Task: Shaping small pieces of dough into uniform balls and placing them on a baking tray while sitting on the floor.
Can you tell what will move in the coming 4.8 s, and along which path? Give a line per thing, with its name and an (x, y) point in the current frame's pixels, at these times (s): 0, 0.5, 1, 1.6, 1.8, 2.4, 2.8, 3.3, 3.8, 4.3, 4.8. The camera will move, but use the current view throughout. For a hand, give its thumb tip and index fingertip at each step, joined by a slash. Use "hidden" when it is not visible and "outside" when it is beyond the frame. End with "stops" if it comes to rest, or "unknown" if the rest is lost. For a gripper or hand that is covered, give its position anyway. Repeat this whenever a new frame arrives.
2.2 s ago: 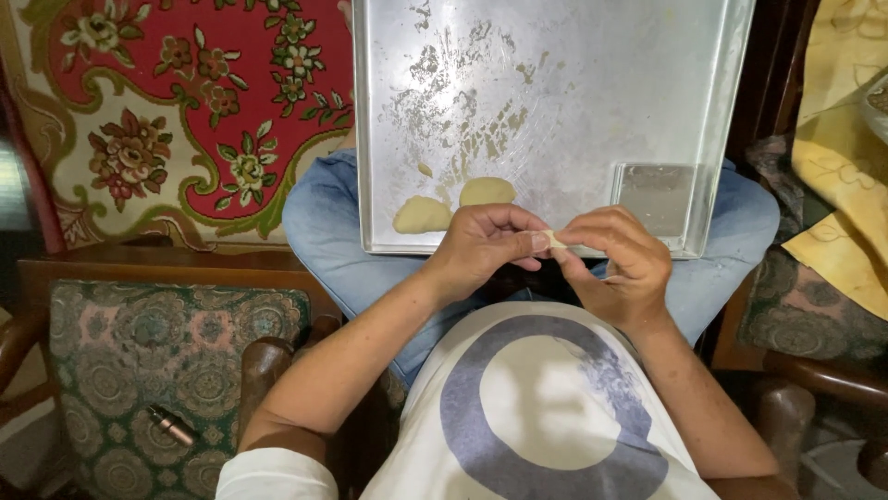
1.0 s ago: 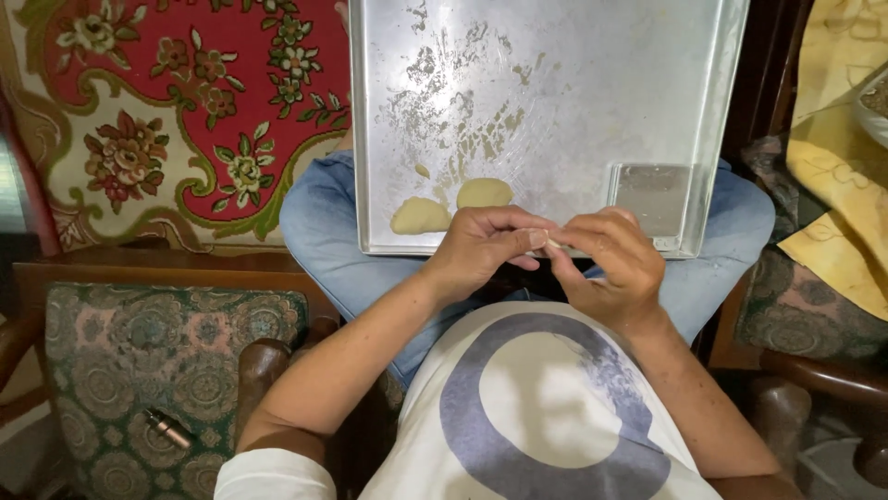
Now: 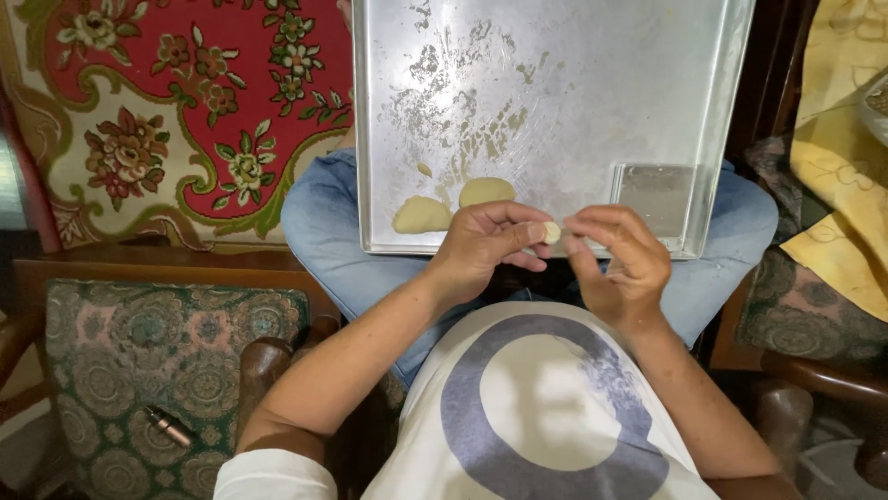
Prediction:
small dough piece: (551, 232) (564, 232) (567, 238) (596, 250) (590, 242) (611, 246) (604, 247) (599, 246) (590, 243) stops
left hand: (541, 230)/(548, 216) (536, 222)/(547, 217) (550, 235)/(551, 224) (582, 245)/(588, 234) (585, 249)/(592, 236) (601, 246)/(603, 238) (600, 246)/(602, 237) (593, 240)/(598, 238) (596, 253)/(594, 249) stops
right hand: (558, 237)/(565, 220) (561, 241)/(571, 222) (568, 243)/(575, 229) (593, 252)/(598, 232) (597, 244)/(601, 231) (590, 242)/(597, 220) (598, 240)/(598, 220) (590, 244)/(597, 223) (586, 246)/(596, 223) (589, 244)/(595, 235) (588, 251)/(594, 238)

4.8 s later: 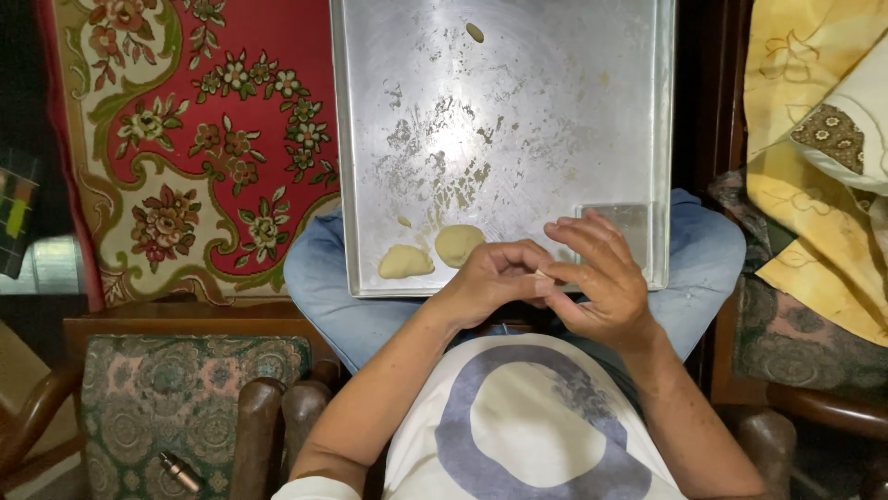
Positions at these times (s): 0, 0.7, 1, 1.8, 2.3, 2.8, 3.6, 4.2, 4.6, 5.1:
left hand: (548, 285)/(553, 274) (550, 285)/(553, 279) (553, 289)/(552, 283) (550, 287)/(553, 281) (551, 295)/(554, 279) (548, 293)/(550, 276) (549, 289)/(552, 272) (491, 234)/(558, 166) (497, 217)/(542, 162) (480, 202)/(572, 181)
right hand: (536, 280)/(542, 268) (536, 280)/(540, 267) (536, 282)/(541, 267) (536, 283)/(543, 270) (536, 284)/(539, 272) (535, 280)/(535, 271) (535, 277)/(539, 268) (525, 306)/(559, 196) (498, 353)/(502, 236) (496, 359)/(502, 248)

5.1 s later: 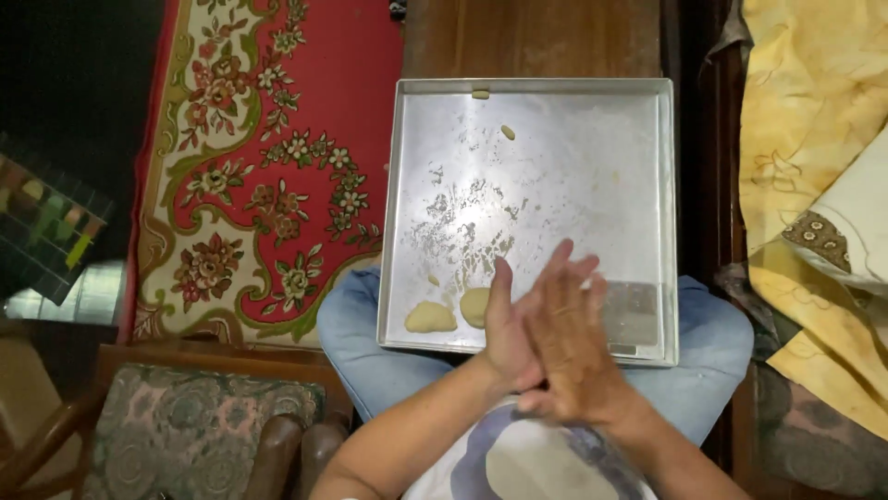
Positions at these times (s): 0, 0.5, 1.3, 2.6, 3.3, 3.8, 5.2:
left hand: (511, 260)/(589, 253) (511, 271)/(574, 243) (509, 252)/(574, 234) (530, 270)/(598, 268) (514, 275)/(587, 273) (516, 249)/(580, 235) (511, 267)/(581, 245)
right hand: (520, 398)/(531, 295) (529, 390)/(554, 272) (508, 405)/(514, 293) (517, 399)/(530, 284) (525, 395)/(547, 272) (498, 398)/(506, 294) (529, 359)/(544, 260)

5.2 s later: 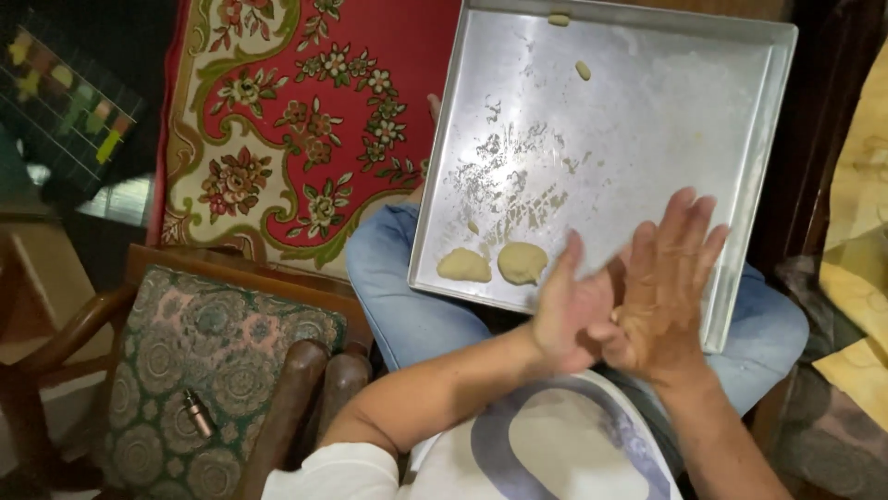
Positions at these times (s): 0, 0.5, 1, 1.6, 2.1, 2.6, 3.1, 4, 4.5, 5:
small dough piece: (615, 317) hidden hidden hidden hidden hidden (550, 217) (550, 222) (550, 224) (573, 31)
left hand: (574, 235)/(655, 221) (600, 240)/(662, 232) (564, 223)/(644, 217) (562, 216)/(643, 216) (566, 226)/(648, 232) (526, 258)/(602, 212) (491, 183)/(565, 183) (534, 214)/(628, 227) (498, 191)/(560, 194) (489, 142)/(502, 144)
right hand: (583, 339)/(622, 233) (559, 326)/(609, 221) (547, 364)/(587, 243) (517, 362)/(576, 241) (563, 289)/(612, 216) (564, 278)/(602, 203) (752, 491)/(742, 351) (519, 329)/(542, 236) (700, 428)/(630, 389) (630, 357)/(589, 345)

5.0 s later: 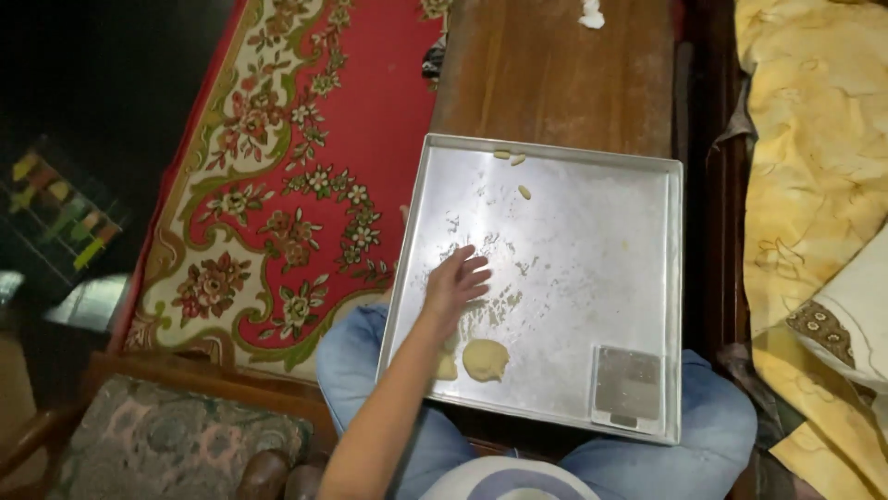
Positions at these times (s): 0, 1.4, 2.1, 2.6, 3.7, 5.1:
small dough piece: hidden hidden hidden (516, 365) (633, 374) hidden
left hand: (453, 246)/(466, 246) (509, 372)/(510, 366) (494, 357)/(498, 345) (495, 355)/(496, 345) (493, 353)/(498, 343) (529, 368)/(540, 368)
right hand: (584, 452)/(548, 441) (517, 384)/(519, 363) (523, 369)/(523, 363) (512, 370)/(518, 362) (667, 379)/(661, 372) (547, 374)/(544, 368)

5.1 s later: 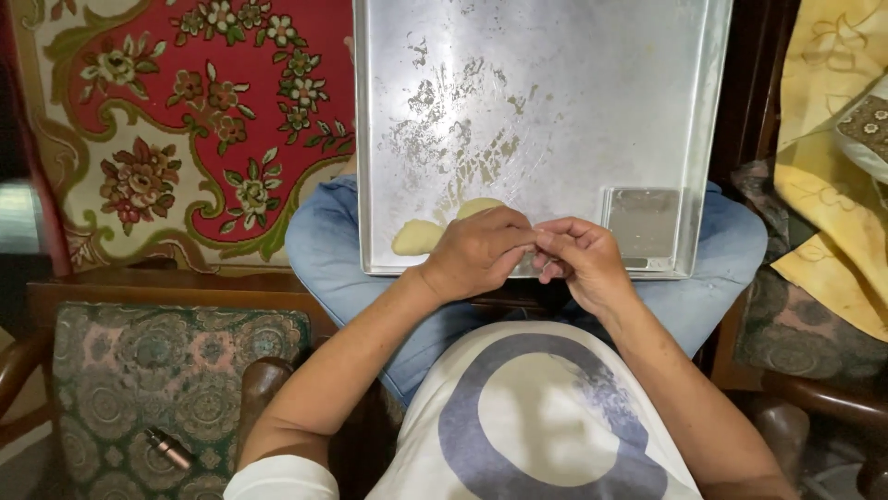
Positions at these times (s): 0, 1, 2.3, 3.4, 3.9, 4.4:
small dough piece: hidden hidden hidden (623, 208) (552, 240) (535, 240)
left hand: (526, 239)/(539, 239) (487, 216)/(495, 197) (526, 255)/(535, 238) (511, 251)/(521, 229) (542, 250)/(549, 227) (543, 246)/(546, 235)
right hand: (543, 237)/(539, 231) (529, 235)/(523, 231) (538, 252)/(535, 243) (622, 210)/(627, 196) (561, 242)/(567, 231) (551, 240)/(547, 239)

